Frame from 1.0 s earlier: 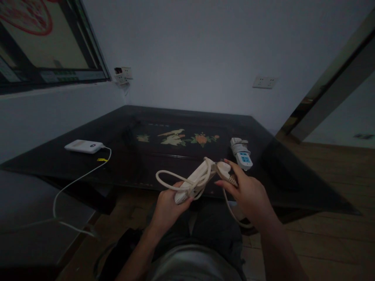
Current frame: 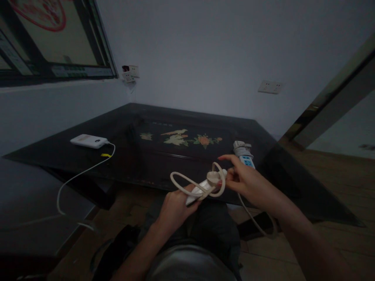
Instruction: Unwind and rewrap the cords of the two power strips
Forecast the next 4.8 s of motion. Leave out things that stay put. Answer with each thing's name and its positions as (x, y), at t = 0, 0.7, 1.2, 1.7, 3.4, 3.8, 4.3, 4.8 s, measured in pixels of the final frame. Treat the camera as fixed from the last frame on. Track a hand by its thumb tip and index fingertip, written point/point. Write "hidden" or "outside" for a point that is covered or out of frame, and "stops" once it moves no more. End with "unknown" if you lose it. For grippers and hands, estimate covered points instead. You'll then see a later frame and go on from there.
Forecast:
white power strip with cream cord: (204, 187) (209, 187) (199, 189) (194, 190) (206, 190) (195, 180) (178, 166) (185, 171)
left hand: (198, 201)/(201, 188) (200, 204)/(202, 191) (197, 200)/(197, 187) (198, 198)/(195, 192) (201, 205)/(199, 187) (192, 191)/(186, 178) (177, 174)/(172, 166) (182, 178)/(178, 170)
right hand: (220, 178)/(215, 162) (207, 155)/(206, 158) (200, 175)/(208, 169) (192, 182)/(193, 182) (203, 176)/(199, 171) (208, 185)/(209, 185) (242, 197)/(243, 194) (232, 215)/(249, 200)

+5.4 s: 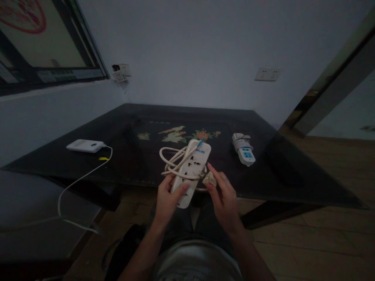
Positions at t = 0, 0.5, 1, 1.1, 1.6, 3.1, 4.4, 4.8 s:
white power strip with cream cord: (191, 172) (191, 172) (196, 178) (204, 187) (219, 211) (195, 177) (182, 170) (182, 173)
left hand: (189, 182)/(184, 172) (188, 183)/(184, 176) (191, 193)/(186, 182) (192, 201)/(187, 188) (199, 221)/(195, 202) (191, 185)/(188, 179) (179, 176)/(176, 171) (180, 180)/(176, 173)
right hand: (208, 182)/(206, 166) (212, 179)/(213, 174) (207, 184)/(208, 182) (207, 193)/(208, 192) (216, 201)/(209, 187) (217, 198)/(215, 186) (238, 189)/(239, 183) (238, 200)/(240, 193)

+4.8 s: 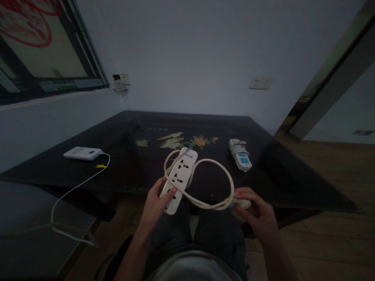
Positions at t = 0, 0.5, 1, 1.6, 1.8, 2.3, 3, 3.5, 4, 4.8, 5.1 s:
white power strip with cream cord: (179, 180) (185, 193) (188, 192) (167, 165) (151, 152) (139, 137) (155, 148) (152, 147) stops
power strip with blue sockets and grey cord: (240, 155) (240, 155) (240, 155) (240, 155) (240, 155) (240, 155) (240, 155) (240, 155) (240, 152) (212, 189) (204, 200)
left hand: (177, 187)/(173, 179) (176, 197)/(174, 189) (175, 201)/(174, 188) (162, 172)/(151, 167) (148, 159)/(134, 150) (139, 146)/(130, 134) (154, 161)/(163, 150) (152, 160)/(158, 150) (172, 185)/(176, 180) (191, 179)/(193, 168) (196, 188)/(198, 180)
right hand: (234, 206)/(236, 199) (239, 185)/(232, 177) (218, 182)/(211, 173) (199, 170)/(195, 163) (179, 157)/(177, 153) (178, 157)/(176, 157) (217, 182)/(212, 182) (233, 177)/(229, 174) (235, 160)/(249, 151) (222, 209)/(221, 181) (210, 219)/(210, 189)

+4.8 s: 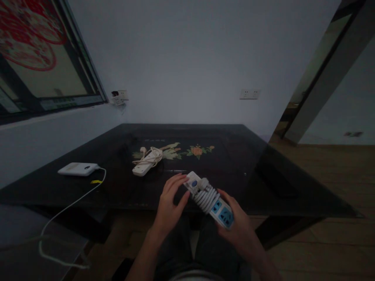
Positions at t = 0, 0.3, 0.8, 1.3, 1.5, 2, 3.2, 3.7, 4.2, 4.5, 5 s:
power strip with blue sockets and grey cord: (208, 200) (200, 212) (199, 212) (205, 202) (207, 202) (203, 235) (217, 191) (222, 256) (240, 188) (213, 188) (201, 233)
left hand: (186, 190)/(189, 179) (191, 200)/(193, 191) (193, 202)/(193, 192) (175, 195)/(178, 186) (177, 201)/(183, 195) (194, 221)/(195, 213) (223, 261)/(231, 256) (182, 195)/(184, 201) outside outside unknown
right hand: (220, 220)/(217, 190) (208, 233)/(207, 200) (203, 234)/(205, 203) (207, 229)/(214, 202) (211, 233)/(214, 204) (225, 266)/(215, 215) (233, 231)/(225, 187) outside/(234, 222) (248, 218)/(244, 188) (231, 231)/(222, 186) (234, 274)/(212, 209)

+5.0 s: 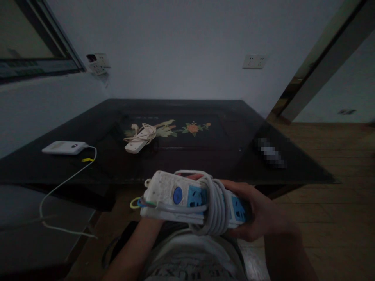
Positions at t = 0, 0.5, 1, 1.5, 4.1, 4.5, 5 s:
power strip with blue sockets and grey cord: (196, 203) (218, 172) (213, 137) (198, 187) (188, 143) (203, 170) (212, 121)
right hand: (226, 235)/(208, 182) (231, 191)/(226, 164) (224, 174)/(224, 139) (227, 217)/(209, 169) (223, 188)/(207, 133) (225, 188)/(209, 157) (217, 145)/(221, 122)

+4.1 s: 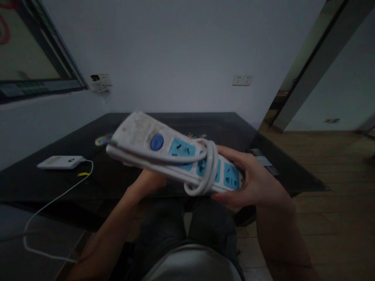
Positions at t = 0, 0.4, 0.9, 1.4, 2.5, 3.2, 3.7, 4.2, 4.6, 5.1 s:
power strip with blue sockets and grey cord: (179, 156) (196, 180) (203, 135) (193, 190) (234, 146) (249, 148) (185, 173) (167, 175) (163, 171) (187, 142)
right hand: (210, 196)/(195, 147) (217, 197)/(201, 167) (208, 156)/(211, 135) (221, 216)/(200, 170) (235, 162)/(233, 154) (245, 160)/(244, 157) (187, 194)/(195, 172) (214, 185)/(220, 173) (196, 189)/(194, 183) (186, 201)/(185, 192)

